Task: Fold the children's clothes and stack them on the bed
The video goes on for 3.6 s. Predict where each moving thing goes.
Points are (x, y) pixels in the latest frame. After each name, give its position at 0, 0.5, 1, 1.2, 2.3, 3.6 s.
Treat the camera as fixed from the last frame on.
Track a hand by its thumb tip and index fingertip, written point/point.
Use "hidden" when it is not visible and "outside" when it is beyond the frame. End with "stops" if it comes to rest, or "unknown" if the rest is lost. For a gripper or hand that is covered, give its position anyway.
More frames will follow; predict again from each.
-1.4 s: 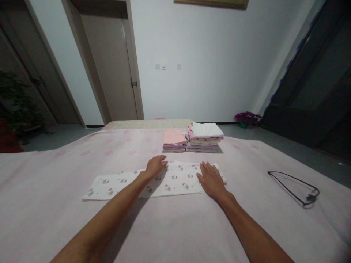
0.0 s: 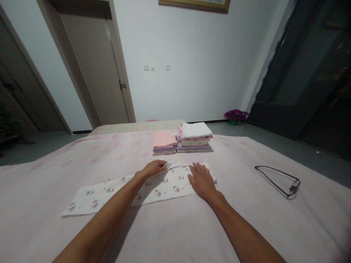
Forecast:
white patterned children's pants: (156, 186) (156, 186) (149, 186) (149, 186) (147, 186) (161, 181)
left hand: (169, 169)/(164, 172) (163, 163)/(163, 159) (172, 176)/(173, 168) (173, 183)/(175, 175) (191, 190)/(190, 192) (90, 194)/(91, 196)
right hand: (191, 175)/(190, 167) (190, 175)/(192, 166) (204, 169)/(205, 162) (208, 167)/(211, 165) (207, 169)/(209, 166) (188, 178)/(189, 168)

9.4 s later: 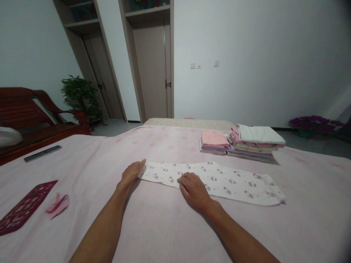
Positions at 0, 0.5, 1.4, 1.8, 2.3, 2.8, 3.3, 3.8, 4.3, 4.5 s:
white patterned children's pants: (210, 180) (211, 180) (211, 180) (211, 180) (211, 180) (209, 180) (217, 181) (216, 182) (228, 182) (224, 181)
left hand: (145, 162)/(143, 169) (145, 165)/(143, 164) (158, 173)/(156, 163) (155, 173)/(153, 163) (149, 169)/(148, 162) (144, 168)/(139, 170) (163, 172)/(161, 170) (164, 184)/(164, 180) (175, 180)/(176, 177) (186, 192)/(187, 190)
right hand: (182, 185)/(179, 185) (185, 186)/(181, 186) (225, 179)/(227, 170) (248, 183)/(248, 173) (248, 183)/(248, 173) (239, 183)/(238, 175) (241, 184)/(238, 176) (242, 184)/(238, 177) (194, 181)/(191, 179) (192, 178)/(191, 184)

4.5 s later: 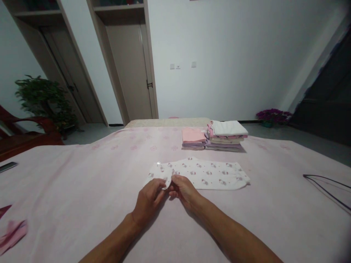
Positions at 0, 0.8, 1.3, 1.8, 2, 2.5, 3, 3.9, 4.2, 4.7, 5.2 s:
white patterned children's pants: (196, 174) (196, 173) (197, 174) (197, 174) (197, 174) (197, 174) (197, 174) (205, 173) (205, 173) (200, 172) (205, 171)
left hand: (164, 190)/(165, 188) (165, 187)/(164, 189) (165, 186)/(165, 190) (168, 188)/(165, 189) (167, 187)/(165, 189) (167, 184)/(165, 184) (167, 184)/(163, 181) (177, 166)/(174, 160) (176, 167)/(175, 162) (170, 185)/(172, 167) (168, 184)/(174, 170)
right hand: (169, 175)/(169, 182) (168, 183)/(169, 186) (168, 183)/(170, 185) (166, 180)/(168, 187) (166, 180)/(168, 186) (166, 182)/(168, 184) (167, 180)/(167, 184) (181, 163)/(176, 167) (178, 169)/(179, 169) (192, 156)/(191, 154) (209, 151)/(207, 147)

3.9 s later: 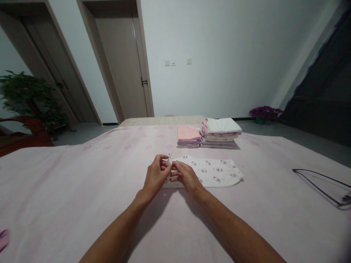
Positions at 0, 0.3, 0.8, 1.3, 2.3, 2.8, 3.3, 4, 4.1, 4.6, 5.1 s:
white patterned children's pants: (199, 172) (199, 172) (195, 171) (201, 170) (210, 174) (209, 174) (208, 174) (202, 175) (196, 175) (188, 176) (188, 176)
left hand: (171, 164)/(167, 159) (170, 166)/(169, 160) (164, 184)/(166, 166) (163, 183)/(168, 169) (178, 184)/(185, 182) (179, 187)/(186, 185) (177, 171)/(175, 166) (173, 162)/(171, 160) (167, 162)/(165, 158) (172, 174)/(172, 166) (174, 181)/(172, 168)
right hand: (175, 162)/(170, 166) (172, 167)/(173, 167) (186, 155)/(185, 152) (203, 149)/(201, 144) (231, 171)/(225, 164) (231, 172)/(226, 164) (230, 172)/(237, 162) (224, 173)/(230, 160) (220, 172)/(224, 159) (206, 173)/(204, 163) (193, 180)/(195, 167)

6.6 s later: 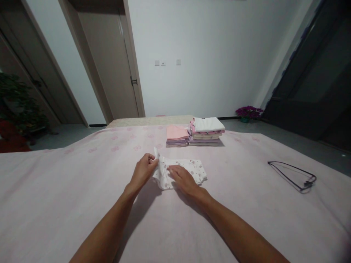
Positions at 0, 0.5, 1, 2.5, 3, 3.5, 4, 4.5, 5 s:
white patterned children's pants: (175, 171) (182, 169) (185, 167) (185, 170) (172, 130) (176, 127) stops
left hand: (157, 160)/(155, 161) (172, 163)/(174, 163) (181, 176)/(181, 165) (173, 178)/(175, 167) (147, 171)/(148, 164) stops
right hand: (171, 170)/(166, 169) (180, 169)/(176, 164) (190, 169)/(186, 161) (195, 171)/(193, 157) (179, 127)/(180, 120) (181, 128)/(182, 123) (183, 126)/(185, 124) (175, 128)/(176, 121) (176, 132)/(177, 129)

